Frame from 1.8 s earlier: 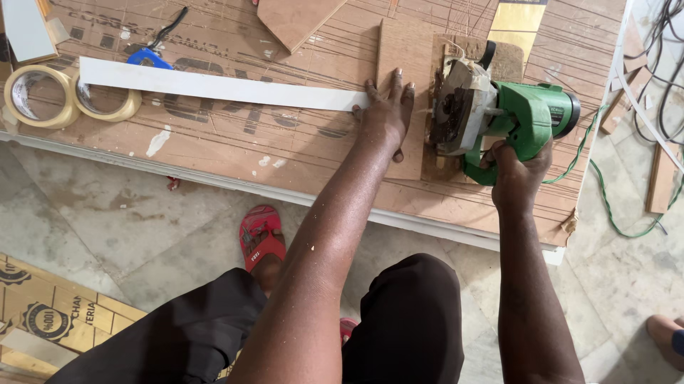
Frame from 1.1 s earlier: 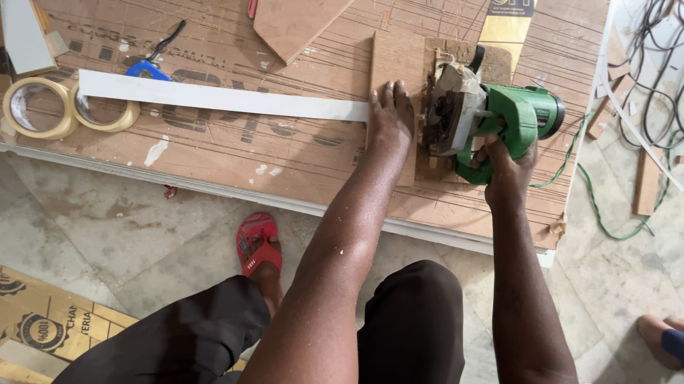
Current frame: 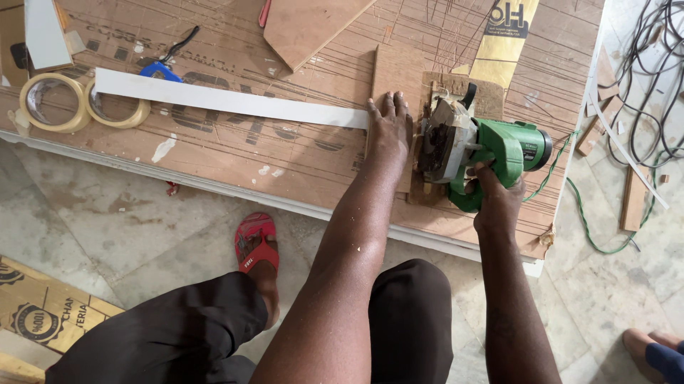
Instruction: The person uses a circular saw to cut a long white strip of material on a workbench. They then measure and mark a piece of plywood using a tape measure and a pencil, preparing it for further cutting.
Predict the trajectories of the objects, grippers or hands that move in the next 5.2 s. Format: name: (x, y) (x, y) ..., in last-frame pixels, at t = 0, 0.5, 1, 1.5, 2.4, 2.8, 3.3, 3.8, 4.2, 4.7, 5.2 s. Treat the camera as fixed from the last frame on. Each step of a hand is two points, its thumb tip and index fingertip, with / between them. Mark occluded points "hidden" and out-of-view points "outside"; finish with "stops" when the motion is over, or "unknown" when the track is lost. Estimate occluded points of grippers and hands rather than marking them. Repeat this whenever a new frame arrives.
green circular saw: (481, 144) (480, 142) (482, 143) (483, 140) (483, 128) (483, 124) (494, 115) (524, 178) (525, 180) (515, 180) (515, 180)
short rectangular plywood piece: (393, 117) (393, 117) (393, 117) (393, 117) (393, 117) (393, 117) (393, 117) (393, 117) (393, 117) (389, 122) (407, 134)
long white laminate strip: (254, 105) (254, 105) (254, 105) (254, 105) (254, 105) (254, 105) (254, 105) (254, 105) (266, 95) (262, 116) outside
left hand: (392, 148)/(407, 107) (397, 137)/(408, 96) (393, 144)/(408, 100) (395, 142)/(408, 99) (397, 139)/(405, 103) (383, 140)/(408, 103) (383, 169)/(402, 94) (380, 171)/(400, 91) (341, 137)/(353, 91) (279, 131)/(286, 101) outside
right hand: (480, 166)/(487, 158) (479, 166)/(486, 162) (482, 168)/(488, 161) (483, 165)/(492, 159) (483, 151)/(489, 143) (483, 145)/(487, 137) (527, 124)/(527, 121) (513, 217)/(514, 210) (507, 217)/(501, 206) (359, 181)/(398, 158) (371, 185)/(405, 171)

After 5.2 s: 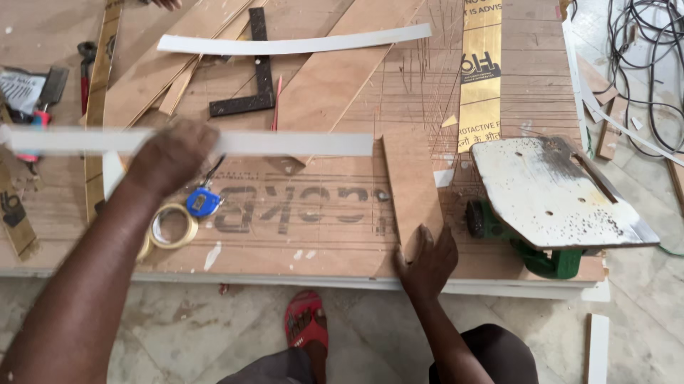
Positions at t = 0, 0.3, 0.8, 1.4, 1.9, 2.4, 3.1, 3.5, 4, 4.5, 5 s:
short rectangular plywood piece: (413, 197) (414, 181) (417, 161) (405, 170) (319, 151) (319, 151) (319, 151) (319, 151) (326, 151) (361, 151) (265, 184)
long white laminate strip: (187, 142) (228, 69) outside hidden hidden hidden hidden hidden hidden hidden hidden
long white laminate strip: (296, 46) (296, 46) (307, 43) (294, 78) (294, 87) (237, 72) (177, 70) (184, 72) (176, 75) (178, 79) (219, 92)
small white laminate offcut: (442, 178) (442, 178) (442, 178) (442, 178) hidden hidden (406, 194) (303, 170) (267, 161) (232, 153) (198, 145)
left hand: (205, 149)/(208, 135) outside (301, 58)/(305, 39) (326, 73)/(314, 42) (292, 61)/(288, 51) (220, 62)/(210, 57) (191, 74)/(183, 65) (197, 75)/(187, 67) (202, 82)/(189, 72) (205, 85)/(191, 75) (255, 102)/(241, 92)
right hand: (398, 247)/(425, 226) (397, 239)/(424, 218) (401, 232)/(427, 209) (390, 236)/(415, 213) (410, 171)/(414, 161) (415, 181)/(413, 171) (402, 198)/(413, 185) (315, 164)/(322, 150) (283, 193)/(297, 167) (344, 179)/(366, 166) (267, 222)/(281, 196)

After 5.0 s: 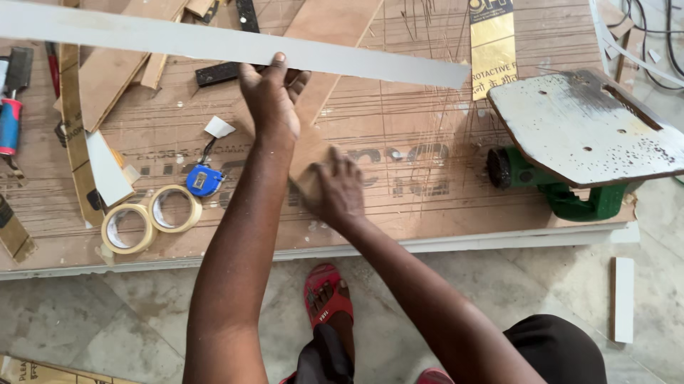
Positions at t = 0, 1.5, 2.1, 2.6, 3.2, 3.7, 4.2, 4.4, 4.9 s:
short rectangular plywood piece: (297, 149) (415, 128) (417, 126) (416, 124) (415, 125) (413, 125) (411, 124) stops
long white laminate strip: (240, 46) (302, 142) (295, 142) stops
left hand: (280, 55)/(263, 45) (372, 155)/(357, 145) (410, 170)/(412, 124) (406, 183)/(415, 125) (402, 184)/(408, 128) (401, 184)/(406, 130) (400, 185)/(405, 131) (403, 185)/(409, 128) (401, 177)/(411, 119)
right hand: (302, 191)/(314, 162) (387, 193)/(420, 157) (393, 194)/(429, 158) (387, 193)/(427, 159) (390, 195)/(425, 162) (390, 195)/(423, 162) stops

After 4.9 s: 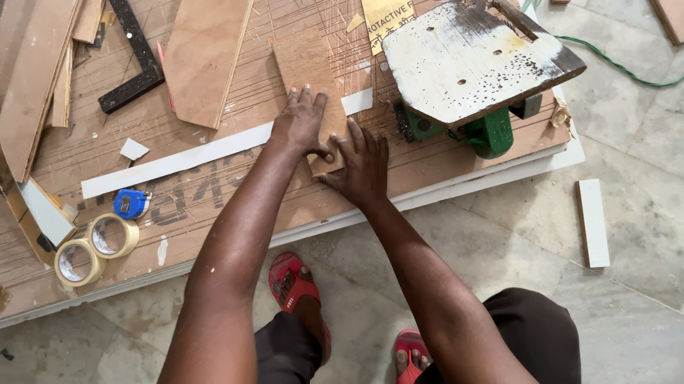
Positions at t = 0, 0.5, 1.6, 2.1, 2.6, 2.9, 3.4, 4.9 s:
green circular saw: (478, 77) (478, 77) (478, 77) (481, 79) (450, 131) (396, 162) (357, 150) (354, 114)
left hand: (327, 158)/(320, 96) (329, 162)/(331, 88) (328, 162)/(326, 83) (319, 155)/(327, 79) (326, 169)/(326, 87) (315, 140)/(328, 74) (322, 149)/(322, 78) (307, 125)/(331, 74)
right hand: (320, 179)/(334, 137) (318, 179)/(334, 135) (467, 165)/(448, 161) (515, 114)/(508, 110) (531, 122)/(525, 107) (446, 151)/(450, 132) (420, 157)/(419, 134) (404, 103)/(412, 84)

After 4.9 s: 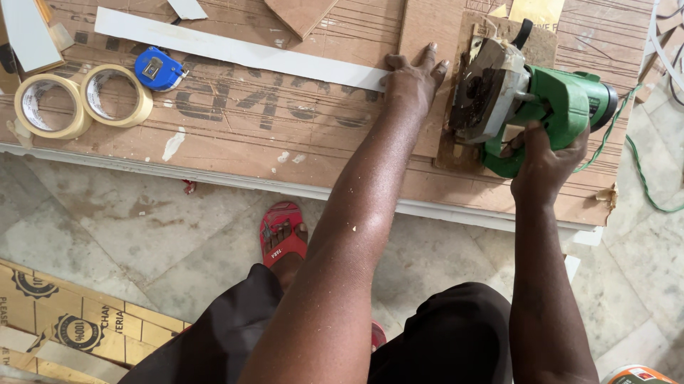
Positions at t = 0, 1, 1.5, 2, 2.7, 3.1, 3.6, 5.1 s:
green circular saw: (524, 105) (526, 103) (525, 97) (522, 94) (519, 109) (517, 112) (513, 113) (512, 93)
left hand: (390, 89)/(443, 57) (389, 104)/(444, 56) (415, 116)/(429, 63) (413, 121)/(424, 76) (402, 120)/(445, 54) (416, 118)/(440, 52) (412, 112)/(440, 51) (412, 104)/(440, 52)
right hand: (531, 123)/(550, 110) (530, 125)/(552, 108) (525, 123)/(540, 106) (518, 116)/(527, 109) (518, 134)/(524, 125) (515, 139)/(520, 129) (513, 138)/(519, 127) (513, 120)/(517, 115)

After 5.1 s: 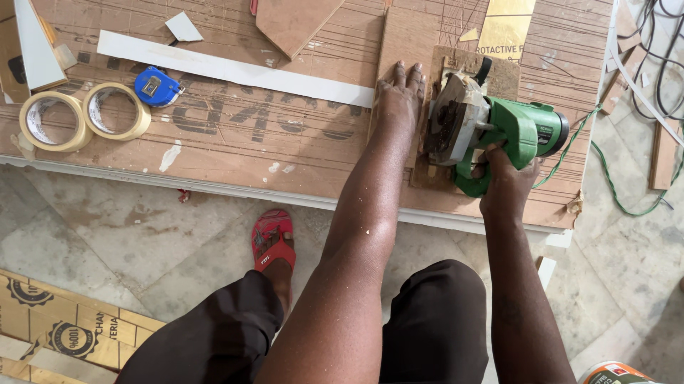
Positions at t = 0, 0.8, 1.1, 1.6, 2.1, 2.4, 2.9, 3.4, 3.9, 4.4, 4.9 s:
green circular saw: (489, 125) (491, 124) (495, 123) (499, 121) (506, 139) (545, 175) (581, 187) (583, 148) (591, 154) stops
short rectangular plywood piece: (403, 86) (403, 86) (403, 86) (403, 86) (403, 86) (403, 86) (403, 86) (403, 86) (432, 102) (472, 35) (437, 16)
long white laminate strip: (264, 78) (264, 78) (264, 78) (264, 78) (264, 78) (264, 78) (264, 78) (264, 78) (299, 86) (287, 89) (275, 34)
left hand: (397, 121)/(426, 73) (400, 102)/(427, 73) (397, 104)/(418, 79) (408, 115)/(424, 77) (378, 108)/(426, 82) (383, 147)/(422, 76) (387, 159)/(423, 76) (392, 158)/(431, 78) (362, 121)/(375, 81) (333, 102)/(337, 78) (338, 73)/(335, 67)
right hand: (491, 147)/(495, 143) (494, 141)/(496, 137) (496, 140)/(498, 135) (499, 134)/(504, 129) (506, 142)/(514, 129) (578, 203)/(572, 194) (555, 214)/(553, 207) (542, 176)/(533, 155) (394, 175)/(433, 158) (436, 93)/(480, 82) (392, 153)/(396, 151)

